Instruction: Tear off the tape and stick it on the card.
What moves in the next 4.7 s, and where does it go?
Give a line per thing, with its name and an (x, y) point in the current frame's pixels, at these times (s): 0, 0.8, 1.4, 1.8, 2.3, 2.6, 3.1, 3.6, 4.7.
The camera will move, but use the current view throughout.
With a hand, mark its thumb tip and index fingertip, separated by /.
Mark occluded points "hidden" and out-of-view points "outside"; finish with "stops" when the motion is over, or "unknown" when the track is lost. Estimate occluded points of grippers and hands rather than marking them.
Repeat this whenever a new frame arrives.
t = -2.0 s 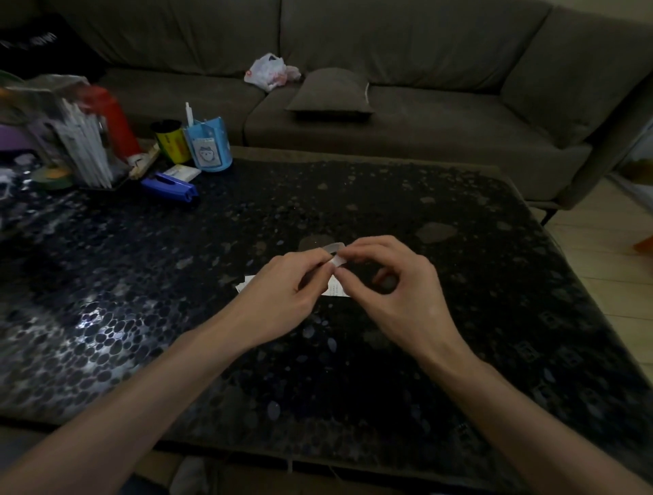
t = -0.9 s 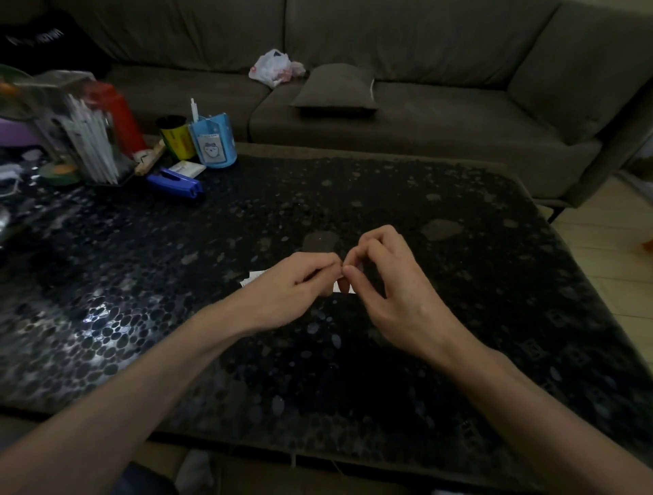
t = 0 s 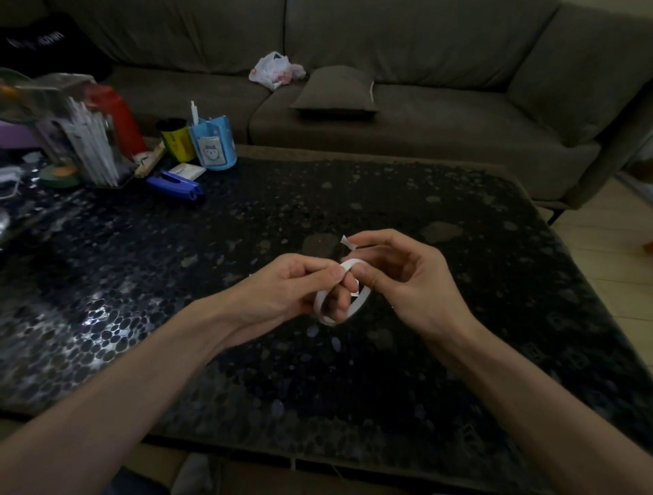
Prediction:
white tape roll: (343, 291) (308, 277) (290, 251) (291, 251) (289, 253) (286, 252) (283, 251) (280, 251) (276, 244)
small piece of tape: (348, 243) (357, 228) (346, 230) (342, 231) (341, 238) (337, 236) (335, 236) (333, 236) (350, 240)
left hand: (343, 270)/(358, 293) (326, 240)/(341, 235) (343, 239)/(346, 240) (340, 241)/(344, 240) (339, 248)/(342, 246) (336, 244)/(339, 244) (331, 245)/(336, 244) (329, 245)/(334, 244) (336, 252)/(329, 246)
right hand: (354, 268)/(350, 241) (364, 258)/(361, 224) (356, 268)/(350, 229) (353, 279)/(346, 230) (354, 283)/(345, 239) (352, 282)/(341, 236) (349, 280)/(337, 237) (349, 277)/(336, 237) (353, 256)/(351, 238)

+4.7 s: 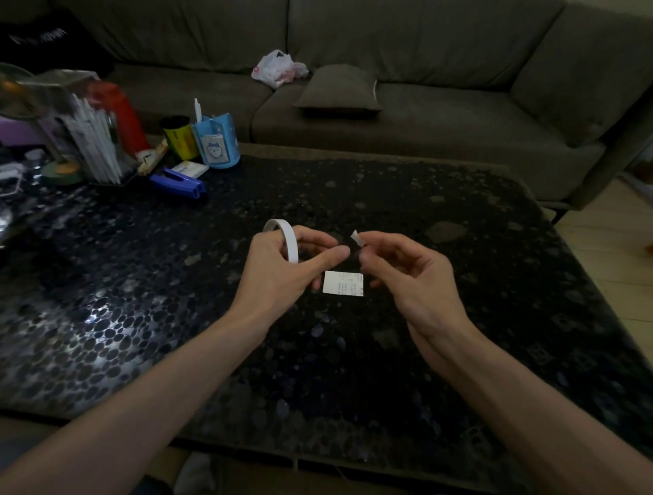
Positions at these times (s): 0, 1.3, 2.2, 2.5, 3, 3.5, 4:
small piece of tape: (357, 239) (343, 234) (344, 233) (342, 234) stops
right hand: (360, 256)/(358, 237) (360, 267)/(346, 236) (361, 267)/(347, 234) (360, 268)/(346, 235) (358, 270)/(342, 239) (360, 270)/(344, 237) (358, 271)/(339, 241)

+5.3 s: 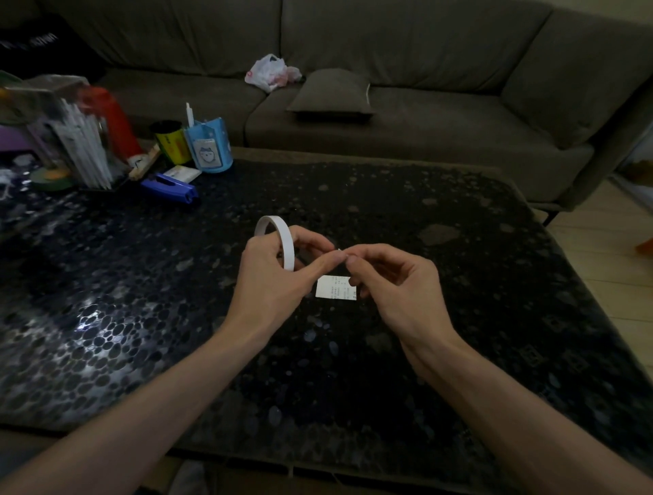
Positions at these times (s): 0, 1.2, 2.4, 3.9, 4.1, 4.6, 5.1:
small piece of tape: (343, 253) (332, 237) (334, 235) (332, 237) (333, 235) (333, 237) (327, 233)
left hand: (341, 256)/(332, 248) (331, 247)/(331, 243) (328, 244)/(333, 240) (327, 247)/(332, 242) (329, 247)/(331, 240) (328, 249)/(332, 242) (321, 245)/(325, 241)
right hand: (349, 257)/(340, 251) (348, 272)/(335, 236) (348, 275)/(336, 235) (349, 277)/(334, 237) (349, 275)/(334, 237) (350, 274)/(335, 236) (335, 289)/(327, 233)

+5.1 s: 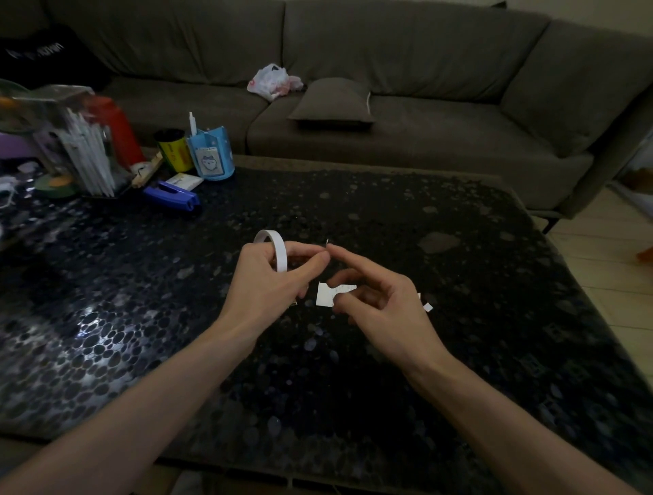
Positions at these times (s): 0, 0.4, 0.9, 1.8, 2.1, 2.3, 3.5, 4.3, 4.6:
white tape roll: (272, 251) (270, 249) (266, 248) (269, 248) (268, 248) (268, 248) (267, 250) (291, 268) (303, 269)
small piece of tape: (328, 243) (324, 244) (321, 244) (326, 247) (325, 247) (325, 246) (348, 259) (388, 254) (420, 276)
white tape backing scrap: hidden hidden hidden hidden hidden hidden (328, 263) (382, 280) (418, 305)
left hand: (322, 254)/(326, 250) (317, 251)/(323, 248) (314, 252)/(319, 249) (319, 256)/(323, 250) (321, 257)/(325, 250) (321, 257)/(325, 251) (321, 267)/(321, 265) (331, 278)/(335, 283) (339, 279)/(347, 282)
right hand: (336, 298)/(328, 243) (331, 297)/(324, 242) (331, 297)/(322, 243) (336, 294)/(327, 246) (336, 293)/(327, 245) (335, 293)/(327, 245) (362, 272)/(349, 260) (386, 277)/(392, 248) (426, 298)/(424, 270)

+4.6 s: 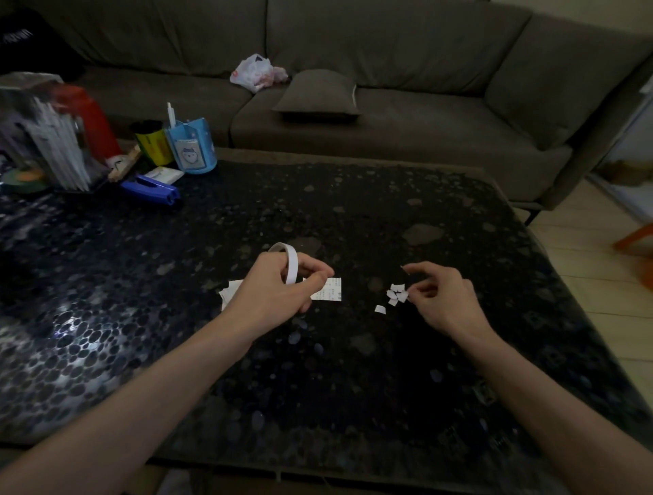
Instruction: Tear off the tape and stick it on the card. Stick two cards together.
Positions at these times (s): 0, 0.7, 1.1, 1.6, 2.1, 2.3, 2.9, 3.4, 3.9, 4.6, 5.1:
white tape roll: (285, 262) (272, 262) (268, 263) (269, 262) (262, 257) (258, 256) (262, 255) (258, 254) (255, 249) (232, 251) (205, 251)
small piece of tape: (404, 267) (331, 271) (320, 273) (323, 272) (319, 265) (320, 262) (319, 266) (317, 266) (306, 257) (283, 254) (255, 245)
white card with printed text: (326, 289) (326, 289) (326, 289) (326, 289) (326, 289) (326, 289) (326, 289) (326, 289) (326, 289) (326, 289) (297, 300)
left hand: (321, 272)/(329, 274) (315, 277)/(319, 252) (313, 287)/(319, 268) (316, 281)/(321, 268) (309, 269)/(314, 265) (306, 268)/(310, 257) (310, 267)/(316, 261) (308, 265)/(310, 261) (299, 257)/(301, 255) (267, 249)/(277, 246) (243, 245)/(255, 239)
right hand: (410, 289)/(408, 261) (345, 294)/(329, 273) (332, 297)/(317, 281) (332, 295)/(320, 276) (329, 291)/(317, 267) (330, 290)/(319, 264) (328, 290)/(317, 266) (325, 293)/(315, 268) (315, 294)/(304, 256) (330, 275)/(328, 262) (313, 309)/(312, 296)

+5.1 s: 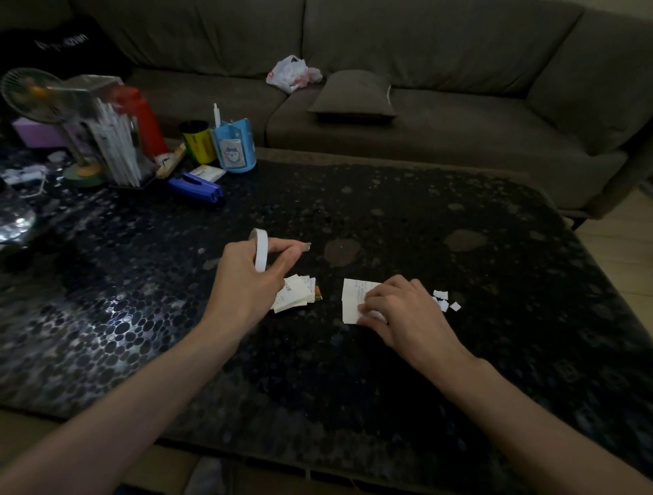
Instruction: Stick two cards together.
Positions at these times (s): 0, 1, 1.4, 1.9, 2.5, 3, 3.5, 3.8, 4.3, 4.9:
white tape roll: (259, 250) (265, 250) (267, 252) (282, 260) (277, 260) (299, 268) (303, 282) (285, 287) (283, 287) (304, 298)
small piece of tape: (307, 246) (312, 247) (314, 250) (323, 251) (319, 250) (337, 250) (341, 266) (328, 273) (330, 286) (352, 306)
white card with printed text: (360, 304) (376, 290) (371, 291) (376, 298) (369, 289) (359, 294) (371, 308) (374, 335) (370, 353) (370, 352)
left hand: (295, 245)/(307, 239) (299, 245)/(308, 242) (301, 249)/(310, 246) (319, 266)/(322, 250) (314, 265)/(316, 249) (346, 287)/(335, 249) (355, 299)/(340, 265) (328, 291)/(328, 271) (321, 286)/(330, 286) (342, 303)/(353, 310)
right hand: (356, 312)/(354, 298) (372, 294)/(380, 274) (373, 284)/(372, 277) (377, 286)/(375, 279) (376, 279)/(372, 270) (362, 286)/(365, 275) (376, 300)/(378, 305) (378, 321)/(384, 325) (368, 345)/(375, 328) (360, 310)/(353, 305)

